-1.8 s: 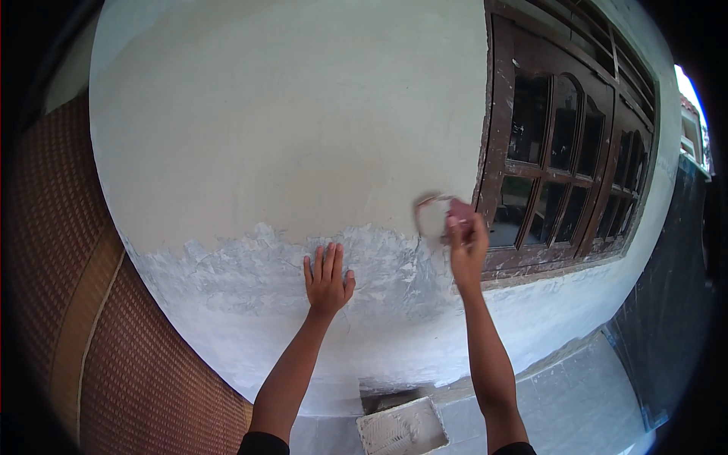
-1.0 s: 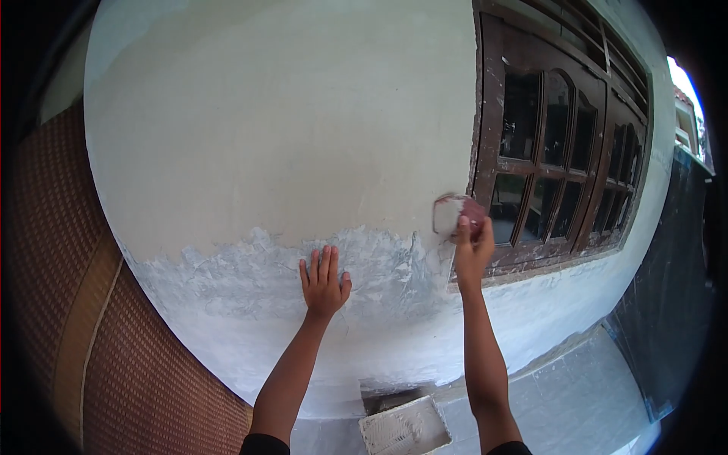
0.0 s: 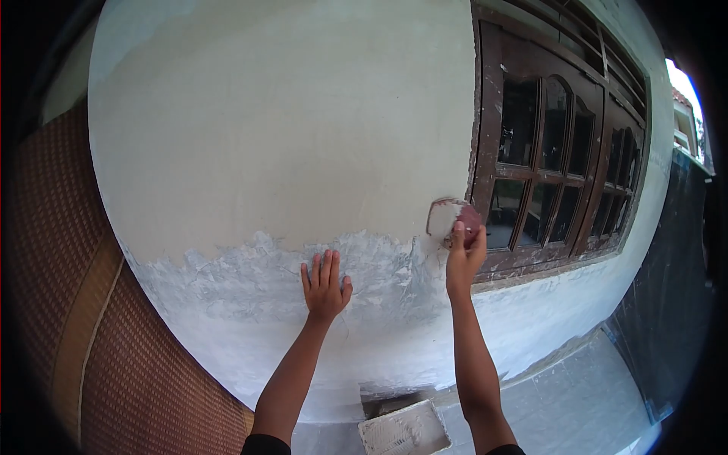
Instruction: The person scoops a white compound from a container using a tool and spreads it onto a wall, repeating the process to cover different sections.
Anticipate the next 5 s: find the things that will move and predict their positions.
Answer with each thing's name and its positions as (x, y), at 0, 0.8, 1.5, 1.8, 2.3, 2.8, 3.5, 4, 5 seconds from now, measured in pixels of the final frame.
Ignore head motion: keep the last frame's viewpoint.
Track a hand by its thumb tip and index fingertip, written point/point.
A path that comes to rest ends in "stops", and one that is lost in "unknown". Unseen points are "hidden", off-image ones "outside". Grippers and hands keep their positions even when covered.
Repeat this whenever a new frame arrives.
red plastic putty scraper: (453, 221) (426, 226) (427, 230) (423, 220) (492, 202) (467, 208) (444, 224) (412, 214) (444, 362)
right hand: (454, 221)/(455, 223) (435, 227)/(437, 227) (439, 228)/(443, 226) (433, 223)/(437, 221) (501, 201)/(501, 201) (476, 210)/(475, 206) (454, 224)/(456, 221) (432, 215)/(439, 212) (453, 363)/(454, 353)

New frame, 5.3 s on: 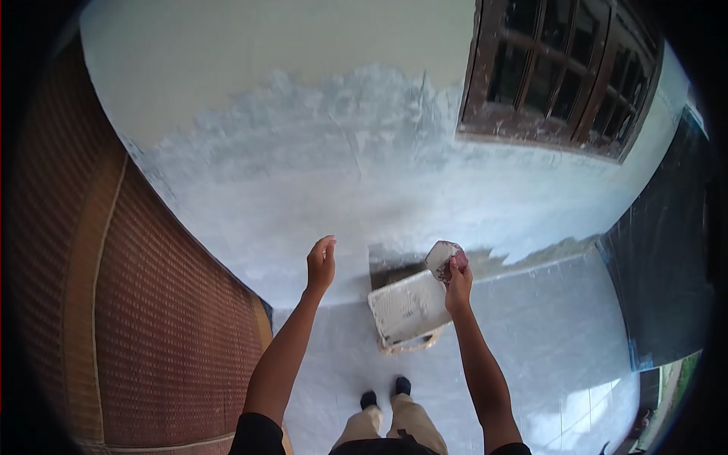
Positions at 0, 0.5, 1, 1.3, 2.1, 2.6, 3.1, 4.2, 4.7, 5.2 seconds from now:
red plastic putty scraper: (446, 260) (436, 323) (419, 317) (418, 314) (400, 326) (395, 329) (389, 333) (397, 312) (371, 216) (387, 105)
left hand: (331, 242)/(333, 236) (362, 326)/(364, 323) (376, 344)/(373, 340) (379, 342)/(376, 337) (377, 341)/(380, 338) (376, 341)/(381, 338) (377, 339)/(381, 339) (359, 309)/(364, 304) (297, 218)/(306, 207) (280, 131)/(283, 116)
right hand: (453, 258)/(453, 253) (441, 320)/(442, 318) (422, 315)/(422, 313) (422, 313)/(422, 312) (403, 326)/(405, 325) (399, 330)/(401, 327) (392, 332)/(393, 330) (402, 307)/(395, 306) (385, 221)/(380, 212) (395, 111)/(389, 103)

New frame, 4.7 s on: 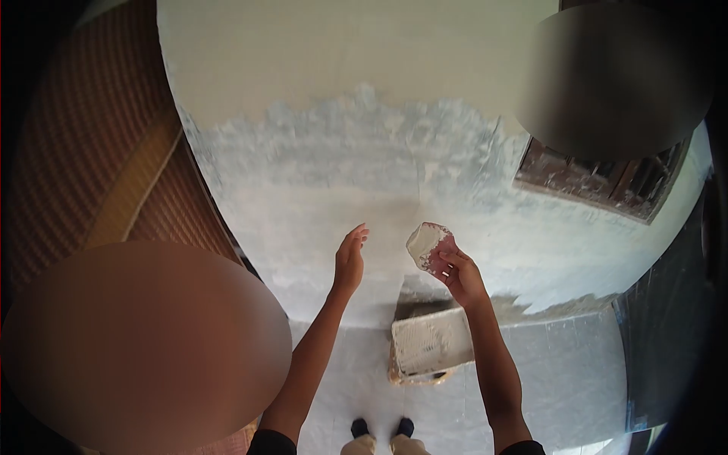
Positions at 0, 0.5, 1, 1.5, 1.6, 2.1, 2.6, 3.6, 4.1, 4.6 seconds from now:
red plastic putty scraper: (431, 247) (470, 143) (461, 108) (446, 115) (446, 116) (446, 131) (451, 151) (467, 113) (467, 108) (506, 124)
left hand: (357, 235)/(365, 226) (366, 144)/(368, 130) (392, 128)/(381, 104) (396, 134)/(381, 109) (398, 135)/(382, 110) (400, 134)/(383, 110) (391, 133)/(377, 106) (389, 137)/(377, 114) unknown
right hand: (444, 254)/(439, 244) (478, 150)/(472, 141) (460, 126)/(464, 110) (449, 137)/(447, 114) (449, 139)/(446, 116) (451, 150)/(446, 128) (455, 167)/(452, 151) (471, 111)/(475, 110) (473, 107)/(479, 104) (512, 120)/(512, 121)

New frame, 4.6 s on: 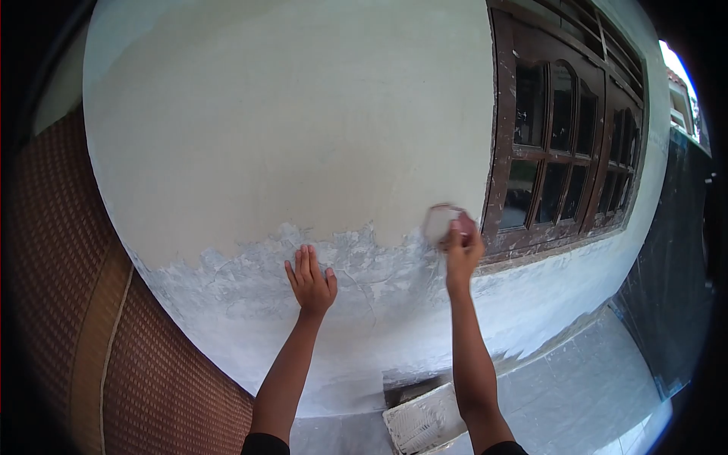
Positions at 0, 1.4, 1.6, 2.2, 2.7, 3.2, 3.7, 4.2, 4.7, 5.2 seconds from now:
red plastic putty scraper: (449, 226) (412, 229) (425, 211) (483, 224) (446, 231) (470, 226) (487, 224) (468, 203) (450, 202) (408, 206)
right hand: (455, 221)/(456, 219) (419, 225)/(422, 222) (431, 206)/(436, 202) (494, 223)/(493, 219) (456, 228)/(461, 221) (472, 223)/(477, 218) (486, 219)/(485, 219) (464, 198)/(467, 195) (460, 198)/(459, 200) (416, 202)/(422, 201)

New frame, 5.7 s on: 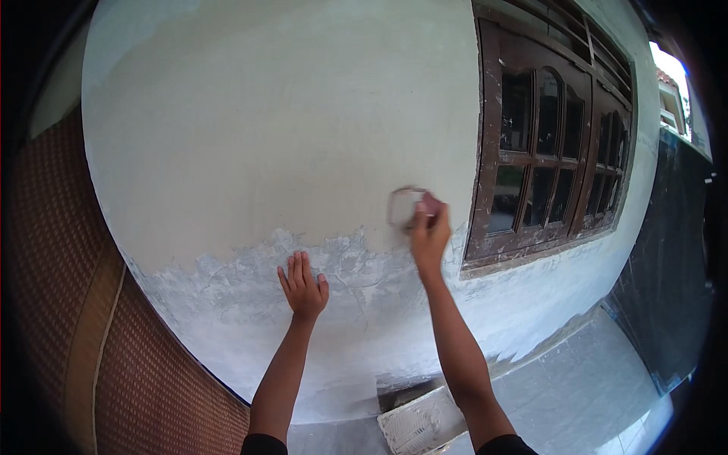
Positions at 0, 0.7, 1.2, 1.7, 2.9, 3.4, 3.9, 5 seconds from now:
red plastic putty scraper: (414, 209) (410, 227) (392, 241) (470, 265) (445, 421) (438, 422) (432, 423) (401, 449)
right hand: (421, 205)/(427, 207) (418, 225)/(420, 222) (402, 242)/(404, 231) (479, 262)/(478, 261) (448, 418)/(451, 416) (440, 419)/(442, 418) (433, 421)/(434, 419) (404, 445)/(407, 444)

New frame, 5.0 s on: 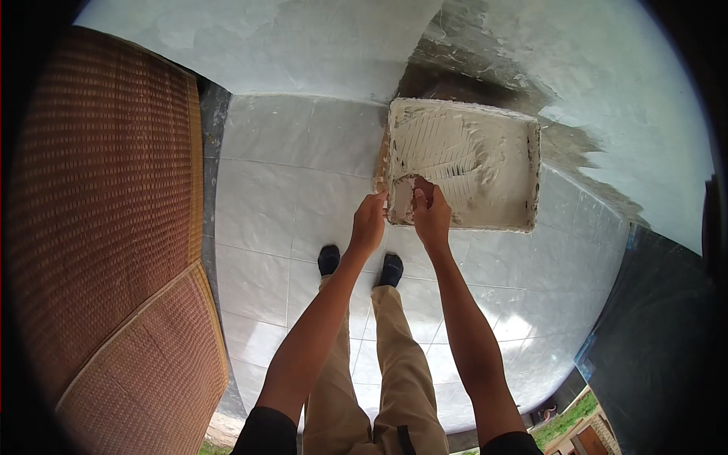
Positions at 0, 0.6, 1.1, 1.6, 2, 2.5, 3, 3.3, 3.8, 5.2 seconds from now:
red plastic putty scraper: (411, 197) (422, 199) (512, 173) hidden hidden hidden hidden hidden hidden hidden
left hand: (378, 197)/(389, 191) (376, 196)/(383, 189) (375, 109)/(395, 91) unknown
right hand: (421, 192)/(424, 191) (431, 192)/(428, 190) (539, 179)/(522, 154) unknown

